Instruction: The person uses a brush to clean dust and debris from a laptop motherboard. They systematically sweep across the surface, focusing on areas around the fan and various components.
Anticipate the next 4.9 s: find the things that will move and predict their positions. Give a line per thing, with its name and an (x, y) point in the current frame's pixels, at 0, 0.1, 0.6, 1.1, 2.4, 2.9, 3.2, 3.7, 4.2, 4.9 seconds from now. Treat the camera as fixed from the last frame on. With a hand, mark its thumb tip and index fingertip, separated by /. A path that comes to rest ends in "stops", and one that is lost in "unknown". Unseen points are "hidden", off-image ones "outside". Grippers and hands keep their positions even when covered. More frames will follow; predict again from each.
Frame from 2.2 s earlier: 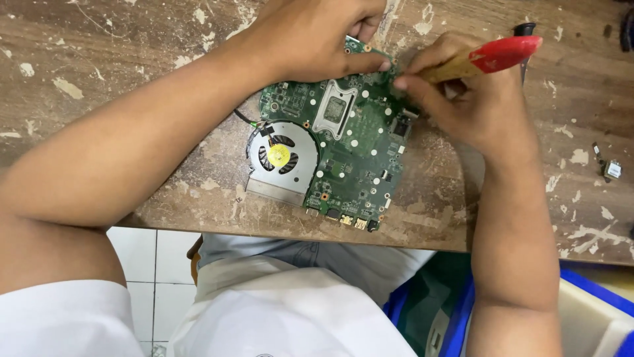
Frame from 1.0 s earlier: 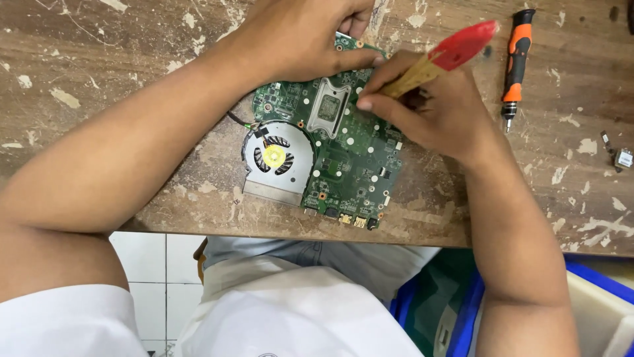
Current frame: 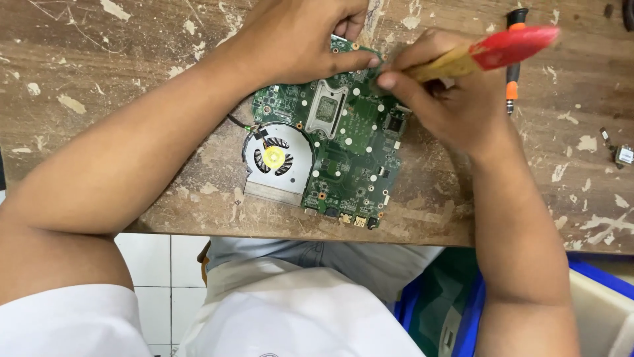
paintbrush with red-tipped wooden handle: (468, 60) (418, 88) (444, 60) (444, 68) (453, 48) (458, 38) (445, 44) (484, 23) (471, 46) (477, 47)
left hand: (370, 63)/(343, 37) (369, 62)/(344, 36) (371, 65)/(345, 37) (372, 65)/(344, 38) (370, 65)/(344, 38) (373, 65)/(345, 37) (365, 68)/(351, 42) (346, 52)/(354, 49) (346, 43)/(350, 47) (346, 40)/(350, 45)
right hand: (376, 78)/(393, 75) (357, 106)/(366, 93) (395, 83)/(416, 84) (386, 114)/(393, 109) (399, 80)/(414, 83) (399, 41)/(414, 36) (378, 90)/(388, 80) (406, 35)/(413, 37) (394, 53)/(401, 39) (395, 60)/(408, 45)

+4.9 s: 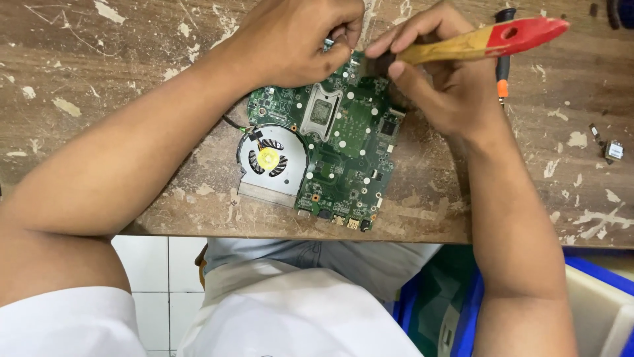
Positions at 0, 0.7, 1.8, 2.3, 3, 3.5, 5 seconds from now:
paintbrush with red-tipped wooden handle: (466, 47) (417, 67) (435, 42) (434, 34) (464, 60) (447, 69) (439, 101)
left hand: (339, 42)/(343, 47) (342, 46)/(344, 46) (343, 42)/(345, 46) (340, 41)/(343, 51) (366, 77)/(348, 49) stops
right hand: (386, 60)/(399, 46) (359, 77)/(365, 65) (376, 58)/(378, 52) (386, 63)/(398, 66) (393, 103)/(416, 101) (395, 107)/(433, 111) (393, 129)/(428, 121)

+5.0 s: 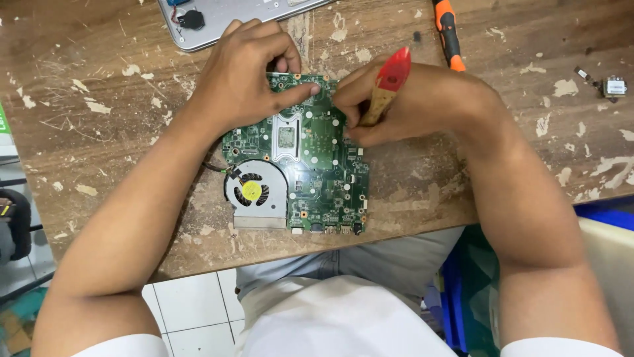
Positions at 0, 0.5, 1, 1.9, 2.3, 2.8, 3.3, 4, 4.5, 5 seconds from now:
paintbrush with red-tipped wooden handle: (381, 97) (382, 108) (375, 113) (385, 123) (370, 118) (376, 127) (397, 87) (408, 68) (393, 88) (378, 96)
right hand: (350, 134)/(375, 119) (354, 145)/(367, 142) (327, 150)/(344, 139) (367, 150)/(383, 139) (340, 146)/(357, 140) (342, 176)/(356, 166) (335, 138)/(362, 129) (334, 104)/(364, 98) (377, 117)/(384, 115) (332, 125)/(347, 124)

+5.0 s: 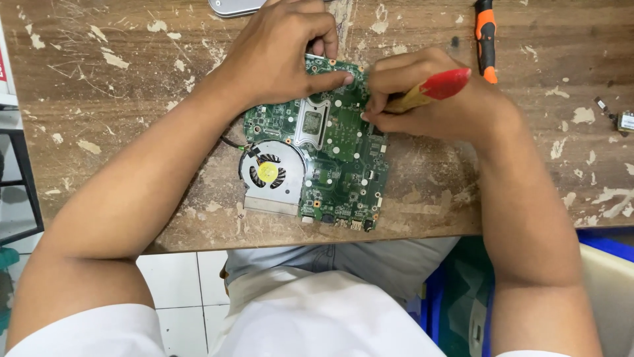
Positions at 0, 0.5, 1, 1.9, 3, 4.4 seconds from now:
paintbrush with red-tipped wooden handle: (420, 94) (443, 85) (448, 62) (440, 36) (457, 36) (448, 41)
left hand: (350, 83)/(330, 60) (351, 83)/(329, 60) (352, 84)/(330, 60) (350, 83)/(324, 60) (381, 151)/(380, 111) (381, 151)/(377, 117)
right hand: (366, 117)/(384, 117) (363, 115)/(394, 111) (380, 93)/(405, 88) (379, 76)/(398, 66) outside/(437, 34) (391, 58)/(423, 61)

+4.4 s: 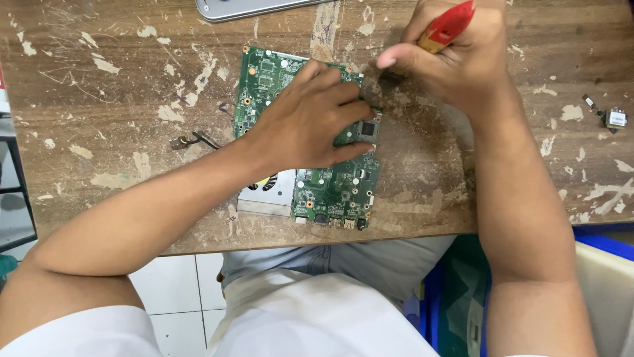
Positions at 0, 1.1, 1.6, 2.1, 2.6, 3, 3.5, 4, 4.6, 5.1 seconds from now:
paintbrush with red-tipped wooden handle: (431, 43) (422, 54) (395, 79) (398, 64) (385, 88) (399, 87) (414, 70) (397, 75) (391, 90) (410, 88)
green laptop motherboard with fan: (306, 141) (290, 141) (291, 143) stops
left hand: (370, 152)/(366, 118) (333, 82)/(308, 44) (326, 78)/(311, 61) stops
right hand: (376, 60)/(408, 63) (374, 68)/(397, 60) (327, 97)/(342, 85) (350, 66)/(371, 80) (330, 83)/(359, 96) (331, 87)/(365, 95) (346, 78)/(386, 97) (358, 83)/(394, 89) (341, 99)/(377, 100) (338, 92)/(374, 103)

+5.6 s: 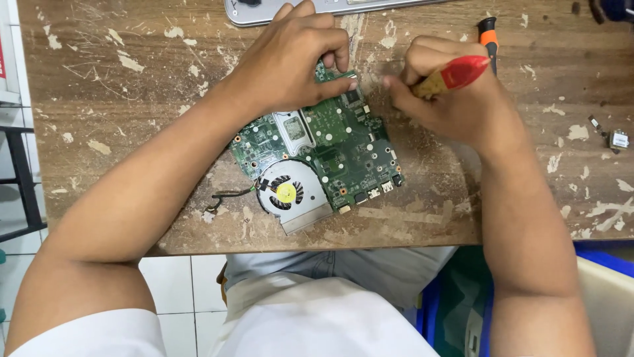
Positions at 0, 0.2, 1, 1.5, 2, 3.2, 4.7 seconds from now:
paintbrush with red-tipped wooden handle: (436, 84) (421, 98) (405, 101) (402, 95) (404, 85) (409, 131) (404, 148)
right hand: (383, 84)/(422, 97) (357, 105)/(393, 112) (354, 111)/(408, 109) (350, 104)/(403, 108) (346, 107)/(398, 115) (340, 163)/(380, 145) (329, 168)/(361, 154)

